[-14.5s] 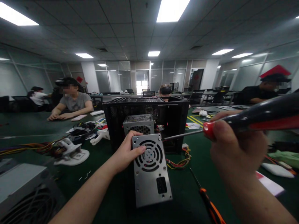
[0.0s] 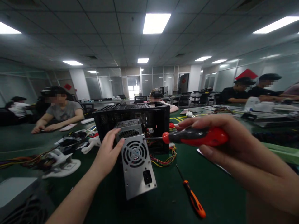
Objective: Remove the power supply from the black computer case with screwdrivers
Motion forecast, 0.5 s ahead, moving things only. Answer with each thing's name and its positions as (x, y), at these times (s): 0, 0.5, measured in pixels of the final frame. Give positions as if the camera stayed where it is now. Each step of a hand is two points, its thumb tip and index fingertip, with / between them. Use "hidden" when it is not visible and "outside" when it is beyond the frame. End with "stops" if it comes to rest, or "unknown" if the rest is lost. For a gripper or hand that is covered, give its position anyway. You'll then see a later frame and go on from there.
red and black screwdriver: (191, 136) (180, 135)
left hand: (124, 138)/(121, 131) (133, 144)/(128, 139)
right hand: (196, 147)/(190, 126) (173, 140)/(180, 126)

